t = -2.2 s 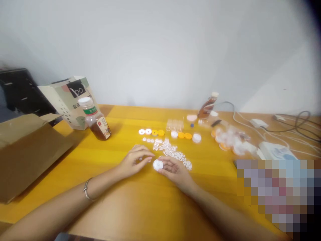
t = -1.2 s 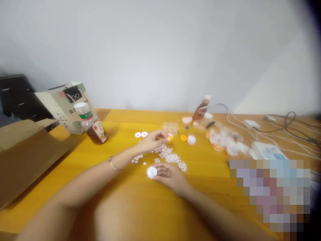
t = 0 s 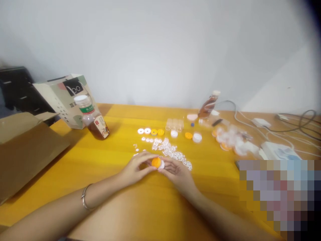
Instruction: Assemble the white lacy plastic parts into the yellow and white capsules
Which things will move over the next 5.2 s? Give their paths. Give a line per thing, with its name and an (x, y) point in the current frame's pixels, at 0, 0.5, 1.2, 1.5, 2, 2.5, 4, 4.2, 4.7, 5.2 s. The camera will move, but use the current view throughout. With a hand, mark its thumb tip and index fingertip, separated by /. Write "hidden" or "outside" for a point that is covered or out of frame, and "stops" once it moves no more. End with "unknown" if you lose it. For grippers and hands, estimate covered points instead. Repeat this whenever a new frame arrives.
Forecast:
white round capsule base: (161, 165) (162, 166) (160, 168) (160, 169) (160, 170) (161, 171) hidden hidden hidden hidden
orange-yellow capsule cap: (156, 162) (156, 165) (156, 167) (156, 168) (156, 169) (156, 170) (161, 192) stops
white lacy plastic piece: hidden hidden hidden hidden hidden hidden (174, 148) (174, 147) (162, 161) (162, 164)
white lacy plastic piece: (161, 159) (161, 159) (161, 159) (161, 159) (161, 159) (161, 159) (161, 159) (161, 159) (158, 163) (152, 161)
left hand: (155, 168)/(160, 157) (155, 172)/(159, 160) (156, 173)/(158, 162) (155, 173)/(159, 163) (156, 173)/(159, 163) (154, 177)/(162, 164) (159, 185)/(165, 172) (155, 166)/(164, 159) (156, 166)/(158, 166) (152, 164)/(153, 163)
right hand: (159, 170)/(159, 160) (159, 172)/(159, 161) (159, 173)/(160, 160) (159, 174)/(160, 163) (158, 174)/(157, 165) (159, 176)/(158, 166) (176, 147)/(178, 148) (175, 149)/(177, 150) (164, 160)/(167, 161) (165, 161)/(168, 162)

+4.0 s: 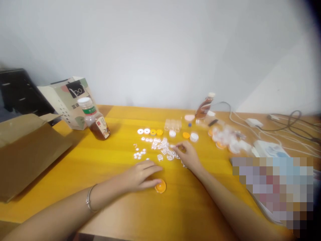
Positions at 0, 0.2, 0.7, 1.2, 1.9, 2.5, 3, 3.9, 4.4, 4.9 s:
white lacy plastic piece: (172, 147) (172, 145) (161, 159) (162, 162) (159, 163) (159, 165) (158, 163) (160, 163) (160, 160) (160, 160)
white lacy plastic piece: (160, 157) (160, 157) (157, 161) (151, 160) (155, 162) (158, 164) (158, 163) (160, 163) (160, 160) (160, 160)
left hand: (159, 181)/(164, 169) (155, 164)/(163, 157) (155, 164)/(158, 164) (152, 162)/(153, 161) (153, 162)/(158, 159) (153, 163)/(162, 160) (156, 163)/(159, 160) (155, 161)/(159, 156) (154, 158)/(155, 156) (148, 155)/(155, 152)
right hand: (174, 146)/(176, 147) (173, 148)/(175, 148) (163, 158)/(165, 158) (164, 159)/(167, 160) (161, 162)/(163, 163) (159, 165)/(162, 166) (159, 165)/(161, 165) (161, 165)/(161, 160) (162, 162)/(163, 159) (161, 163)/(163, 158)

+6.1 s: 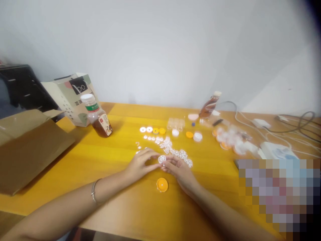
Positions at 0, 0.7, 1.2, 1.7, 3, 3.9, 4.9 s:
orange-yellow capsule cap: (162, 184) (162, 184) (162, 184) (162, 184) (163, 175) (164, 167) (165, 168)
white lacy plastic piece: (162, 159) (162, 161) (162, 161) (160, 161) (162, 171) (164, 162) (165, 162)
white lacy plastic piece: (161, 159) (161, 161) (161, 161) (160, 161) (162, 171) (164, 161) (165, 162)
left hand: (159, 164)/(161, 157) (159, 163)/(162, 156) (160, 165)/(162, 158) (160, 160)/(161, 155) (161, 175)/(166, 174) (160, 144)/(162, 136) (172, 126)/(171, 117)
right hand: (164, 161)/(164, 159) (166, 158)/(162, 159) (163, 161)/(162, 160) (162, 162)/(160, 160) (157, 182)/(163, 171) (160, 174)/(161, 164) (162, 175)/(161, 164)

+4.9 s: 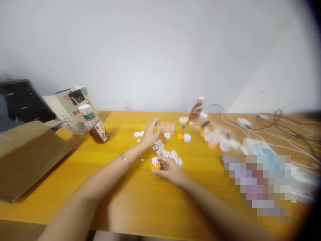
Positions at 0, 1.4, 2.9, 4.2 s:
clear plastic capsule dome: (160, 125) (150, 156) (152, 158) (154, 158)
left hand: (161, 129)/(160, 121) (152, 161)/(152, 152) (154, 163)/(154, 154) (153, 162)/(156, 154)

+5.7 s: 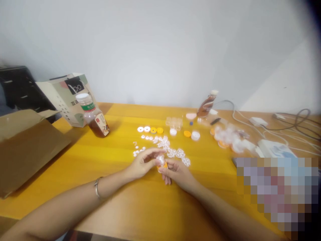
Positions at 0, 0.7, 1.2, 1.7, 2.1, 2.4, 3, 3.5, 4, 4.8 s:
left hand: (160, 161)/(164, 152) (158, 159)/(161, 149) (158, 159)/(160, 145) (159, 160)/(160, 149) (159, 159)/(163, 153) (158, 158)/(163, 151) (160, 160)/(163, 157) (163, 164)/(165, 164) (163, 166)/(166, 165) (165, 173)/(155, 162)
right hand: (158, 168)/(161, 173) (159, 166)/(162, 171) (158, 170)/(160, 171) (158, 170)/(160, 170) (158, 169)/(160, 169) (158, 170)/(160, 169) (159, 169)/(161, 171) (163, 164)/(160, 171) (169, 162)/(161, 170) (161, 169)/(156, 162)

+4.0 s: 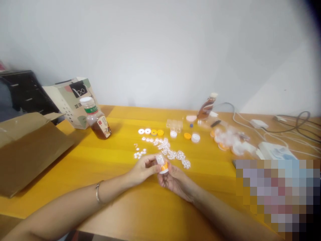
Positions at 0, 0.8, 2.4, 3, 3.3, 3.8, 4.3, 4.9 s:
orange-yellow capsule cap: (164, 167) (159, 166) hidden (201, 132) stops
clear plastic capsule dome: (160, 159) (159, 161) hidden (204, 128) stops
small white round plastic insert: (144, 139) (144, 139) (144, 139) (144, 139) (144, 139) (155, 162) stops
white disc with center hole: (141, 131) (141, 131) (141, 131) (141, 131) (141, 131) (141, 131) (142, 131) (154, 156)
left hand: (163, 167)/(167, 167) (166, 175)/(156, 163) (170, 234)/(187, 208) (152, 152)/(151, 154) (144, 139)/(145, 138) (159, 164)/(156, 163) (141, 135)/(143, 130) (152, 160)/(155, 153)
right hand: (169, 164)/(161, 172) (161, 170)/(156, 164) (192, 133)/(194, 129) (155, 161)/(150, 159) (157, 158)/(153, 160) (161, 151)/(158, 151) (161, 151)/(158, 151) (164, 147)/(162, 148)

